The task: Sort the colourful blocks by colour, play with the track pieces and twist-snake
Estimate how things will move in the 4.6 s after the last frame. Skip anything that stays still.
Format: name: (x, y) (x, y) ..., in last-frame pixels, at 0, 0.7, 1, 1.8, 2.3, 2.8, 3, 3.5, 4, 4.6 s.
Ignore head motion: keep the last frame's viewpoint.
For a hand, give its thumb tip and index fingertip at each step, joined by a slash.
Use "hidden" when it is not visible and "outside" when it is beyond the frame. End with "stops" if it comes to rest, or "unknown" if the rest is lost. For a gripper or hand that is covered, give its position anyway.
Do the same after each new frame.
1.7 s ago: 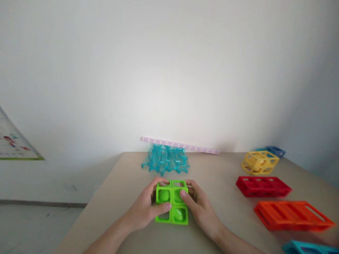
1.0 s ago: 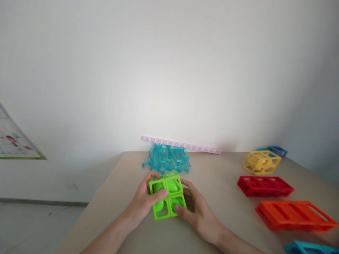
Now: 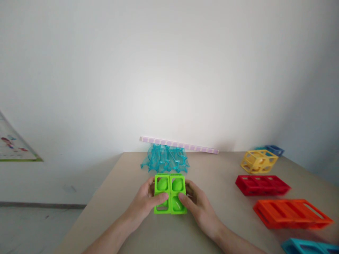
green open-frame block assembly: (170, 194) (169, 195) (170, 195) (169, 194) (169, 193) (169, 195) (169, 201) (163, 195) (164, 194) (158, 187)
left hand: (170, 193)/(167, 180) (170, 196)/(167, 180) (167, 193)/(166, 182) (169, 191)/(161, 181) (170, 194)/(164, 183) (170, 195)/(164, 182) (171, 199)/(163, 185) (165, 186)/(159, 174) (164, 185)/(159, 174) (156, 176)/(155, 172)
right hand: (179, 193)/(175, 181) (179, 194)/(174, 185) (183, 189)/(175, 186) (175, 196)/(179, 189) (180, 192)/(179, 180) (178, 194)/(182, 174) (173, 203)/(172, 180) (174, 205)/(176, 177) (175, 200)/(175, 179) (185, 191)/(184, 173)

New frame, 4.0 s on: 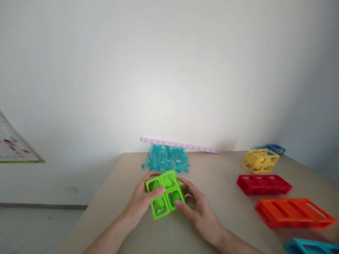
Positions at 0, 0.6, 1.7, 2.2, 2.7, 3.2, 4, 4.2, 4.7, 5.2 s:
green open-frame block assembly: (165, 194) (158, 187) (170, 195) (171, 193) (168, 196) (170, 197) (168, 200) (170, 199) stops
left hand: (165, 185)/(160, 174) (156, 176)/(156, 172) (172, 209)/(161, 177) (169, 200)/(160, 173) (166, 196)/(160, 174) (166, 209)/(169, 185) (169, 200)/(162, 173) (167, 191)/(161, 173) (166, 189)/(168, 181) (169, 195)/(167, 184)
right hand: (176, 200)/(176, 179) (186, 191)/(184, 174) (180, 208)/(182, 186) (176, 203)/(179, 182) (177, 201)/(179, 175) (180, 200)/(176, 189) (176, 198)/(177, 180) (179, 193)/(178, 181) (182, 187)/(178, 179) (179, 192)/(180, 180)

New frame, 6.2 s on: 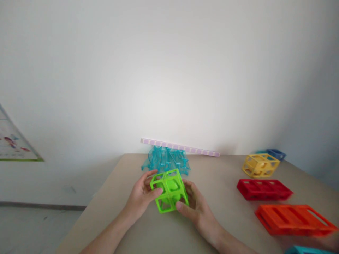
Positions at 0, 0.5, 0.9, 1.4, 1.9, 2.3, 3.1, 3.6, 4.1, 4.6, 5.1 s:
green open-frame block assembly: (169, 190) (168, 200) (169, 200) (169, 195) (177, 188) (208, 172) (226, 164) (229, 163) stops
left hand: (162, 189)/(159, 172) (167, 201)/(167, 184) (168, 201)/(166, 183) (169, 205)/(166, 186) (171, 200)/(174, 183) (167, 193)/(166, 181) (168, 193)/(167, 182) (167, 194)/(166, 183) (166, 191)/(166, 182) (155, 181)/(155, 177) (156, 180)/(155, 177)
right hand: (177, 201)/(178, 183) (177, 202)/(173, 189) (177, 201)/(173, 189) (176, 205)/(173, 186) (177, 209)/(169, 184) (204, 177)/(200, 169) (204, 180)/(205, 162) (204, 178)/(210, 159) (198, 182)/(198, 167) (195, 162)/(195, 156) (196, 148)/(195, 146)

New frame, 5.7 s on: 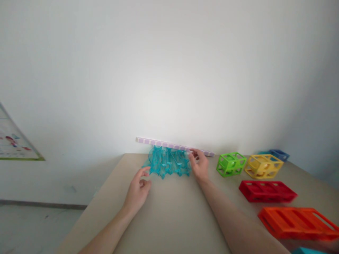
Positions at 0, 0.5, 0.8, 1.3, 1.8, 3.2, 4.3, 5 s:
pink and white twist-snake: (175, 147) (184, 151) stops
translucent teal straight track piece: hidden hidden hidden hidden hidden (175, 154) (182, 164) (179, 171)
translucent teal straight track piece: hidden hidden hidden hidden hidden (144, 166) (138, 178) (129, 163)
pile of translucent teal track pieces: (167, 162) (164, 162) (163, 164) (164, 165) (164, 165) (150, 163) stops
left hand: (151, 181)/(151, 169) (151, 175)/(150, 171) (146, 169)/(143, 170) (146, 170)/(145, 168) (147, 172)/(145, 168) (147, 172)/(147, 167) (138, 183)/(143, 183) (130, 165)/(132, 166)
right hand: (189, 153)/(189, 150) (175, 166)/(170, 157) (178, 160)/(174, 155) (179, 160)/(175, 156) (169, 177)/(169, 163) (182, 168)/(175, 160) (187, 179)/(179, 174) (186, 186)/(178, 179)

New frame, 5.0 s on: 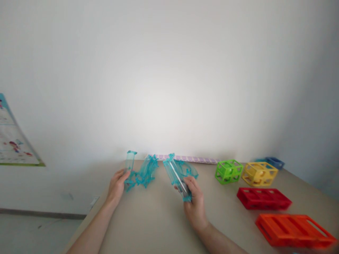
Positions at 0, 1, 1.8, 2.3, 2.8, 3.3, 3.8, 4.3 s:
translucent teal straight track piece: (179, 178) (159, 215) (168, 198) (168, 195) (172, 197) (172, 199) (173, 200) (179, 201)
translucent teal straight track piece: hidden (158, 192) (159, 205) (161, 201) (165, 199) stops
left hand: (130, 171)/(132, 172) (162, 185)/(164, 183) (163, 179)/(164, 185) (169, 190)/(168, 188) (174, 196)/(175, 185) (176, 199)/(176, 188) (177, 202)/(178, 189) (173, 194)/(171, 187)
right hand: (185, 192)/(177, 185) (173, 223)/(163, 220) (173, 219)/(168, 189) (169, 221)/(166, 193) (174, 215)/(168, 197) (173, 218)/(166, 203) (171, 220)/(165, 211) (171, 213)/(171, 206)

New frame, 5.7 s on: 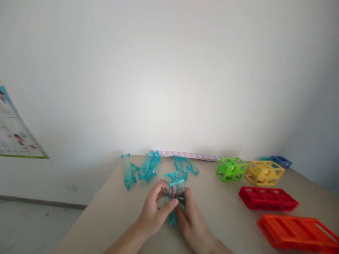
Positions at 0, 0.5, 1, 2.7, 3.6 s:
translucent teal straight track piece: (178, 198) (174, 196) (175, 195) (166, 187) (185, 190)
translucent teal straight track piece: (170, 196) (167, 196) (167, 195) (160, 188) (178, 186)
left hand: (175, 198)/(172, 192) (170, 193)/(166, 183) (171, 194)/(165, 184) (163, 179)/(163, 177) (178, 197)/(179, 180)
right hand: (176, 202)/(174, 196) (172, 208)/(170, 191) (173, 208)/(169, 194) (170, 215)/(170, 196) (181, 193)/(181, 183)

